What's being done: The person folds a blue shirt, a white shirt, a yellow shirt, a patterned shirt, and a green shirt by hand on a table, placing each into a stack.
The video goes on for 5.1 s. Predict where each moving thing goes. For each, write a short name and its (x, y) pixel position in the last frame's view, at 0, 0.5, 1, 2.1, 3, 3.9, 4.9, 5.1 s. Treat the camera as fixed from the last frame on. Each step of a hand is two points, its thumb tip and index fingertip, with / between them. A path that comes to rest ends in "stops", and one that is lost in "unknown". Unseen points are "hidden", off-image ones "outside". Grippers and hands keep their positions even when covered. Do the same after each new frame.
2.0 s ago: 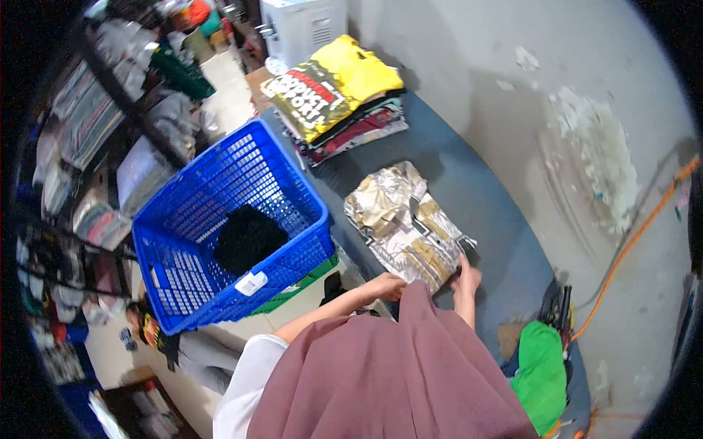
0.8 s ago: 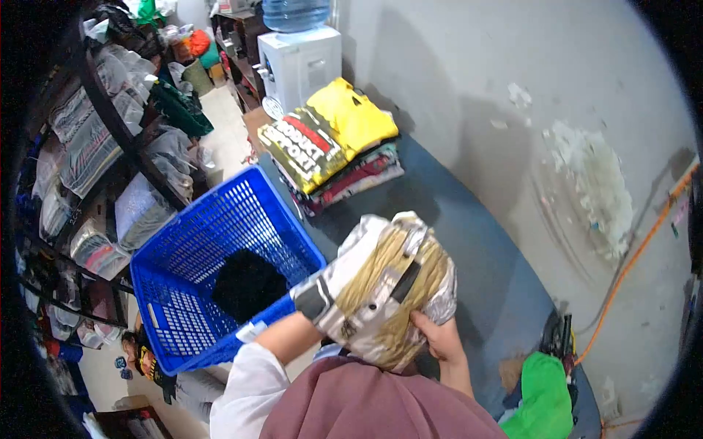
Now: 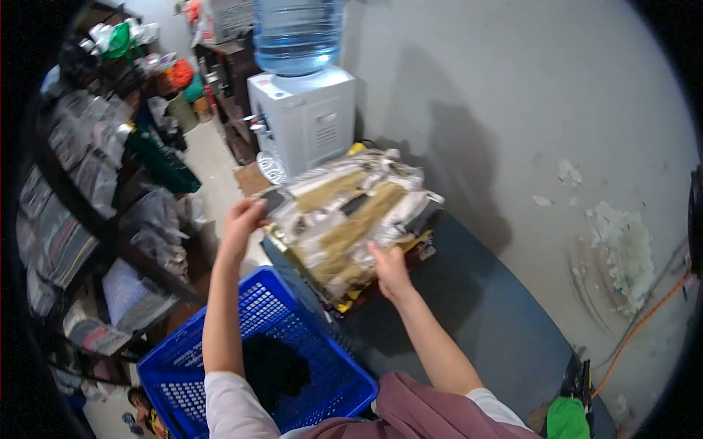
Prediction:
white and tan patterned shirt: (346, 219) (388, 210) (399, 249) stops
green T-shirt: (567, 419) (567, 419) (567, 419) (560, 429) (510, 383) (517, 401) stops
left hand: (261, 201)/(264, 207) (352, 234)/(341, 202) (473, 408)/(483, 383) (619, 412)/(622, 404) (418, 429)/(407, 409) (476, 401)/(472, 391) (491, 386)/(485, 383) (494, 387)/(485, 388)
right hand: (370, 245)/(365, 240) (469, 348)/(475, 340) outside unknown

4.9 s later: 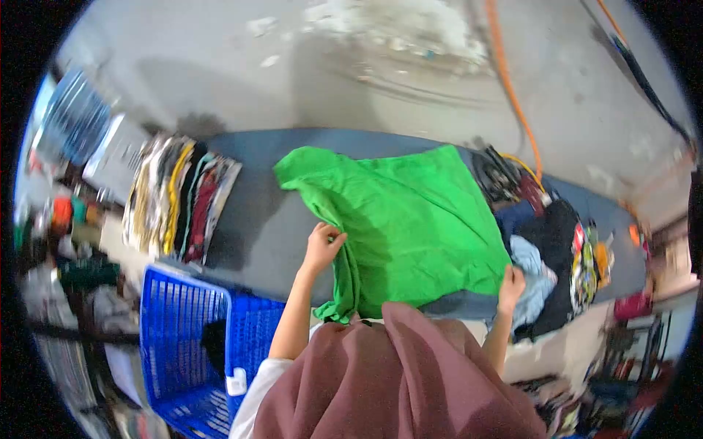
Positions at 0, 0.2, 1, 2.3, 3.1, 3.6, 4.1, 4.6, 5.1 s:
green T-shirt: (404, 230) (411, 233) (400, 229) (385, 237) (380, 239) (382, 241) (370, 205) (367, 206) (279, 140)
left hand: (344, 236)/(337, 236) (350, 234)/(345, 241) (359, 254)/(350, 245) (298, 221)/(302, 222) (239, 225)/(229, 228) (306, 307)/(302, 303) (148, 225)/(157, 202) (176, 100)/(179, 84) (101, 167)/(108, 142)
right hand: (509, 267)/(508, 275) (518, 266)/(516, 267) (503, 240)/(501, 245) (520, 255)/(519, 259) (518, 266)/(517, 269) (525, 235)/(521, 235) (610, 172)/(600, 155) (573, 124)/(564, 112) (587, 165)/(578, 149)

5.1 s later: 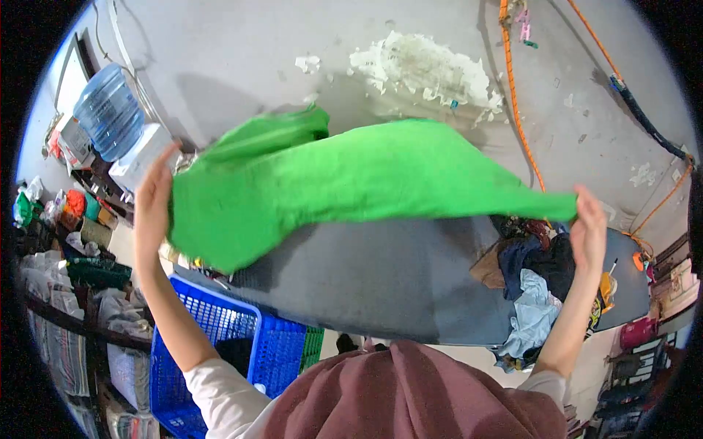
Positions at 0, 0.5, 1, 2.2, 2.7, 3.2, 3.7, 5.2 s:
green T-shirt: (357, 176) (389, 285) (391, 275) (404, 278) (390, 274) (386, 261) (394, 273) (393, 292)
left hand: (167, 167)/(174, 146) (308, 383)/(304, 374) (304, 274)/(299, 284) (290, 308)/(283, 313) (335, 291)/(321, 276) (297, 265)/(313, 275) (294, 257)/(285, 258) (300, 263)/(288, 259)
right hand: (583, 200)/(576, 188) (500, 348)/(501, 341) (504, 274)/(491, 278) (509, 294)/(511, 292) (399, 256)/(408, 246) (366, 312)/(360, 302) (464, 236)/(465, 224) (479, 281)/(496, 268)

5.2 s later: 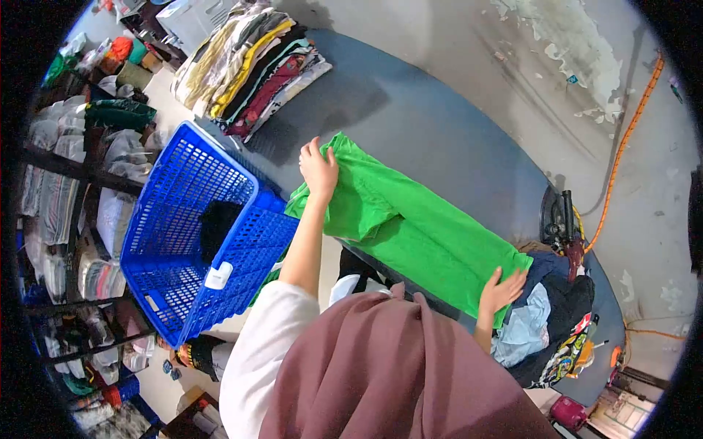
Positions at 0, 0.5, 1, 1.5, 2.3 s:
green T-shirt: (412, 228) (413, 228) (361, 199) (364, 198) (279, 137)
left hand: (328, 150)/(317, 140) (362, 176)/(353, 158) (303, 158)/(324, 167) (319, 187)/(302, 177) (225, 122)/(244, 105)
right hand: (498, 267)/(520, 267) (497, 266)/(508, 272) (416, 190)/(428, 189) (400, 209)/(403, 203) (331, 132)/(317, 141)

